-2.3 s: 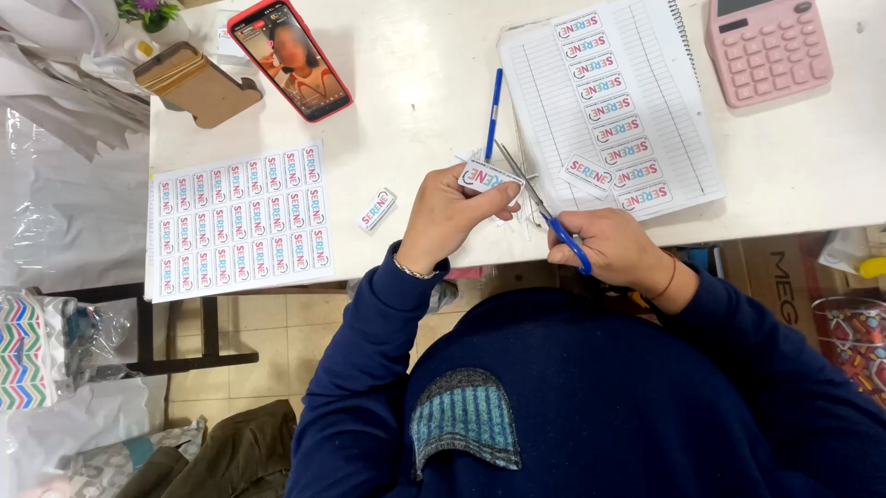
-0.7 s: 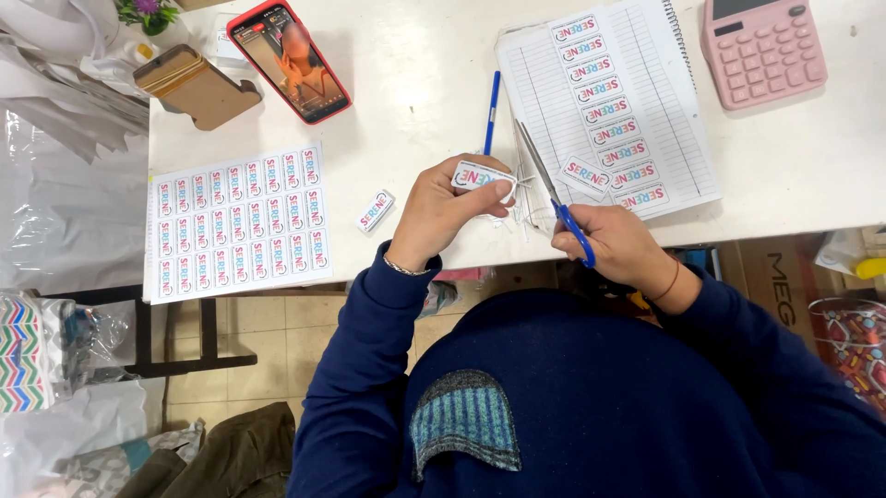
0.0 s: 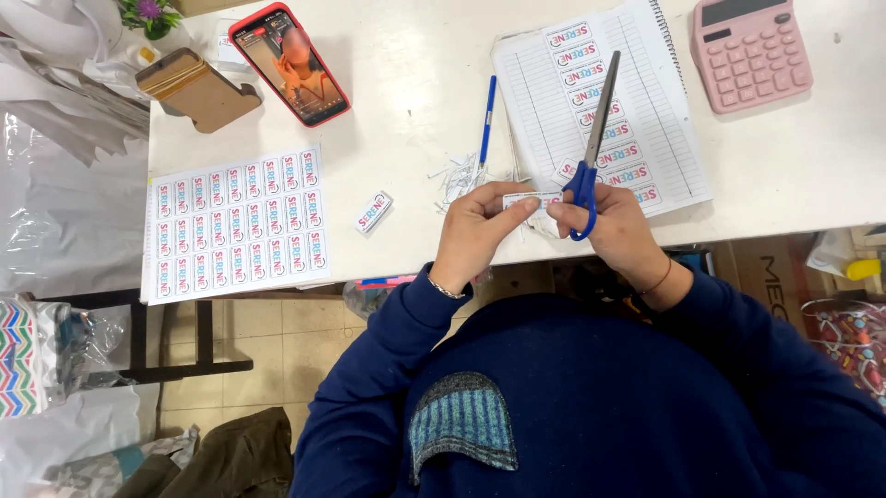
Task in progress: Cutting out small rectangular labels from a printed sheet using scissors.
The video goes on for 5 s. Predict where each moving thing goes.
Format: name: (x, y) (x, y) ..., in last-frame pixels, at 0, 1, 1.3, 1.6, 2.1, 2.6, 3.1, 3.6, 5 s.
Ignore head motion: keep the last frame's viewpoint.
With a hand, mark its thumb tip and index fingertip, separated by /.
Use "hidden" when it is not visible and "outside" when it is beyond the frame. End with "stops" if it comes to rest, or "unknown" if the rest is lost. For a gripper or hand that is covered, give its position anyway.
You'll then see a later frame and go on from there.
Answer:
blue-handled scissors: (588, 160) (581, 224) (576, 221) (571, 219) (563, 222) (556, 226) (552, 227) stops
small SERENE label: (532, 205) (530, 194) (530, 197) (524, 201) (514, 207) (506, 212) stops
left hand: (529, 204)/(531, 192) (535, 201)/(536, 185) (538, 204)/(540, 185) (533, 206)/(535, 188) (522, 214)/(524, 195) (514, 218)/(516, 199) stops
right hand: (556, 209)/(560, 212) (581, 257)/(587, 258) (575, 254)/(584, 251) (571, 255)/(580, 250) (565, 260)/(574, 252) (557, 265)/(569, 255) (551, 264)/(564, 253) (547, 265)/(559, 255) (552, 258)/(565, 260)

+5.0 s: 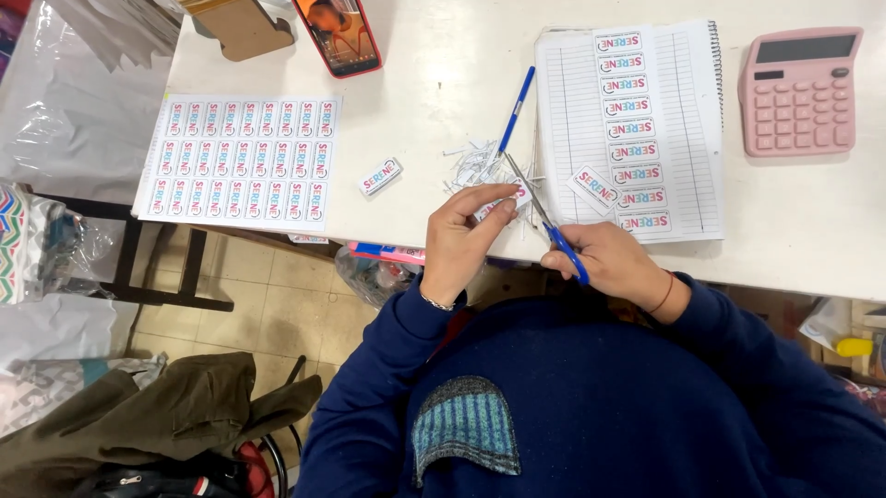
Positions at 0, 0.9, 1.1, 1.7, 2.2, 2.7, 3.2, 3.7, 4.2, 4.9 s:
blue-handled scissors: (548, 225) (541, 206) (513, 211) (567, 185) (536, 196) (502, 224) (513, 225) stops
small SERENE label: (503, 202) (484, 193) (463, 189) (485, 193) (466, 207) (464, 196) (466, 195) (460, 193) stops
left hand: (509, 207)/(515, 189) (480, 212)/(482, 188) (468, 211)/(462, 192) (470, 218)/(477, 202) (474, 208)/(481, 197) (479, 194)/(480, 186) (481, 191)/(484, 182) (478, 192)/(475, 170) (473, 193)/(455, 132) (471, 197)/(451, 117)
right hand: (544, 258)/(556, 263) (525, 241)/(524, 247) (506, 244)/(502, 249) (519, 212)/(513, 218) (499, 228)/(501, 232) (486, 258)/(498, 258) (494, 256)/(512, 252) (498, 265)/(517, 258) stops

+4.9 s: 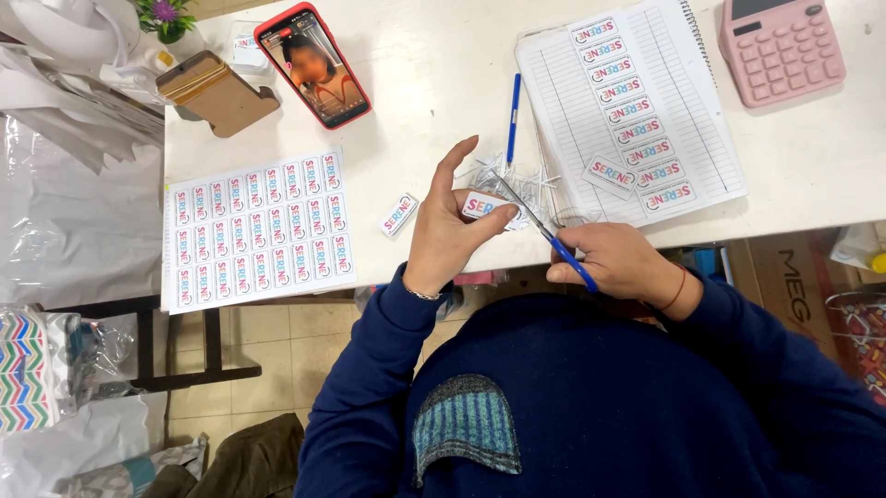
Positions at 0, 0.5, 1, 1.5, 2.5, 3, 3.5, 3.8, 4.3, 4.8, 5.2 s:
blue-handled scissors: (550, 237) (548, 236) (548, 236) (550, 238) (553, 242) (551, 241) (548, 239) (548, 239) (517, 211) (423, 156) (407, 156)
small SERENE label: (493, 209) (491, 209) (492, 210) (490, 209) (488, 211) (488, 209) (486, 210) (485, 212) (401, 224) (390, 218) (396, 219)
left hand: (513, 215)/(471, 140) (512, 212)/(473, 141) (512, 215)/(478, 142) (511, 216)/(477, 137) (509, 219)/(480, 139) (511, 216)/(483, 140) (509, 219)/(481, 137) (509, 221)/(480, 135) (382, 190)/(384, 177) (380, 214)/(373, 202) (409, 237)/(376, 200)
right hand: (548, 277)/(566, 263) (549, 275)/(561, 263) (549, 275)/(564, 260) (553, 279)/(568, 262) (555, 283)/(570, 267) (555, 282)/(568, 265) (555, 282)/(575, 263) (556, 284)/(572, 265) (509, 248)/(529, 247) (402, 210)/(412, 202) (400, 199)/(411, 187)

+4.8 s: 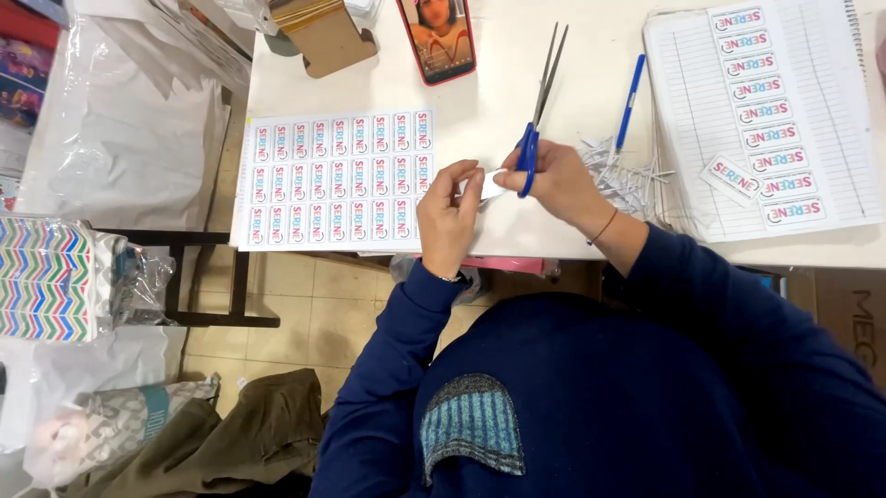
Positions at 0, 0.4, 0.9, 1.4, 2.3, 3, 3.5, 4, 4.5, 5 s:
blue-handled scissors: (534, 125) (511, 124) (487, 150) (491, 159) (546, 157) (733, 156) (746, 160) (761, 158) (774, 171) (738, 194)
small SERENE label: (732, 178) (732, 178) (732, 178) (732, 178) (732, 178) (732, 178) (732, 178) (732, 178) (761, 183) (656, 172)
stack of cut labels: (503, 183) (479, 189) (483, 194) (485, 189) hidden (493, 190) stops
left hand: (480, 178)/(473, 164) (499, 207)/(473, 164) (489, 199)/(486, 178) (491, 199)/(486, 182) (510, 193)/(500, 173) (679, 211)/(676, 195) (639, 177)/(634, 150) (693, 208)/(657, 150) (728, 202)/(744, 174) (657, 185)/(647, 161)
right hand: (501, 178)/(509, 171) (495, 167)/(505, 157) (500, 171)/(512, 155) (509, 176)/(513, 160) (541, 191)/(567, 179) (733, 197)/(765, 166) (745, 191)/(765, 166) (754, 189)/(778, 175) (754, 208)/(770, 193) (734, 234)/(745, 213)

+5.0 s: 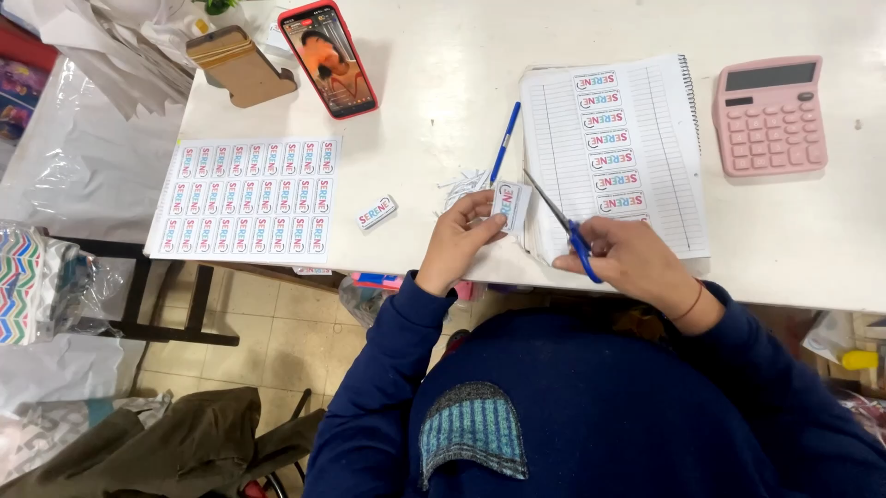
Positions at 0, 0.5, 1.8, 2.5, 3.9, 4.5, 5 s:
blue-handled scissors: (570, 230) (529, 252) (525, 253) (518, 253) (478, 258) (469, 263) (477, 259)
small SERENE label: (509, 206) (487, 199) (496, 199) (482, 205) (452, 222) (442, 232) (449, 228)
left hand: (500, 217)/(500, 196) (483, 213)/(483, 209) (489, 214)/(495, 205) (482, 208)/(488, 219) (446, 217)/(442, 236) (436, 218)/(431, 239) (443, 213)/(441, 232)
right hand: (561, 265)/(582, 247) (511, 284)/(534, 271) (503, 284)/(528, 283) (501, 290)/(529, 287) (459, 289)/(483, 291) (448, 291)/(476, 299) (455, 287)/(476, 291)

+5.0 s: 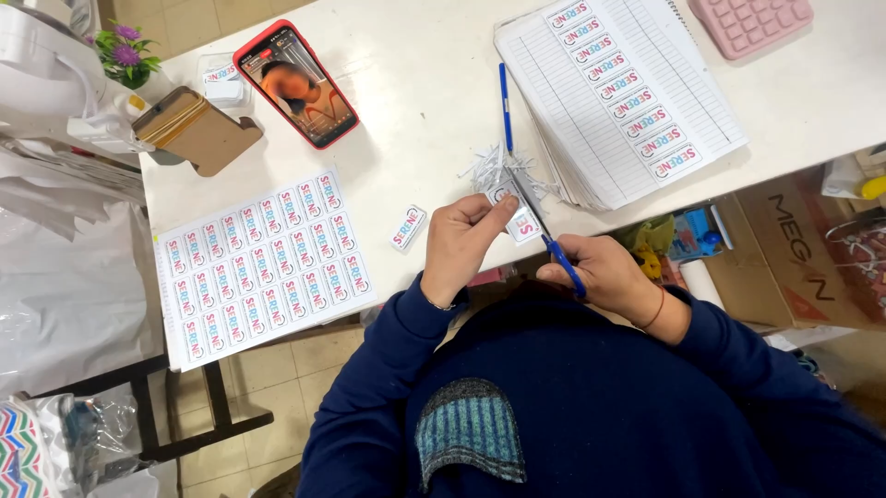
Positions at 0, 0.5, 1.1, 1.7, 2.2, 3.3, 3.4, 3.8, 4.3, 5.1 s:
blue-handled scissors: (547, 237) (550, 238) (544, 239) (560, 210) (573, 204) (583, 201) (582, 202) (582, 205) (578, 216) (573, 217)
small SERENE label: (516, 216) (523, 221) (521, 225) (534, 191) (546, 188) (562, 194) (562, 195) (555, 199) (539, 204) (520, 185)
left hand: (511, 202)/(510, 223) (510, 198)/(517, 201) (509, 200)/(515, 200) (525, 178)/(533, 179) (539, 173)/(544, 180) (556, 177)/(564, 183) (556, 178)/(564, 184) (553, 180)/(552, 196) (547, 184)/(531, 203) (536, 181)/(545, 196)
right hand: (540, 274)/(556, 269) (540, 271)/(558, 269) (534, 269)/(544, 258) (548, 239)/(556, 233) (574, 238)/(582, 233) (584, 238)/(587, 228) (582, 238)/(588, 228) (580, 243)/(594, 234) (577, 258)/(595, 243) (564, 256)/(585, 249)

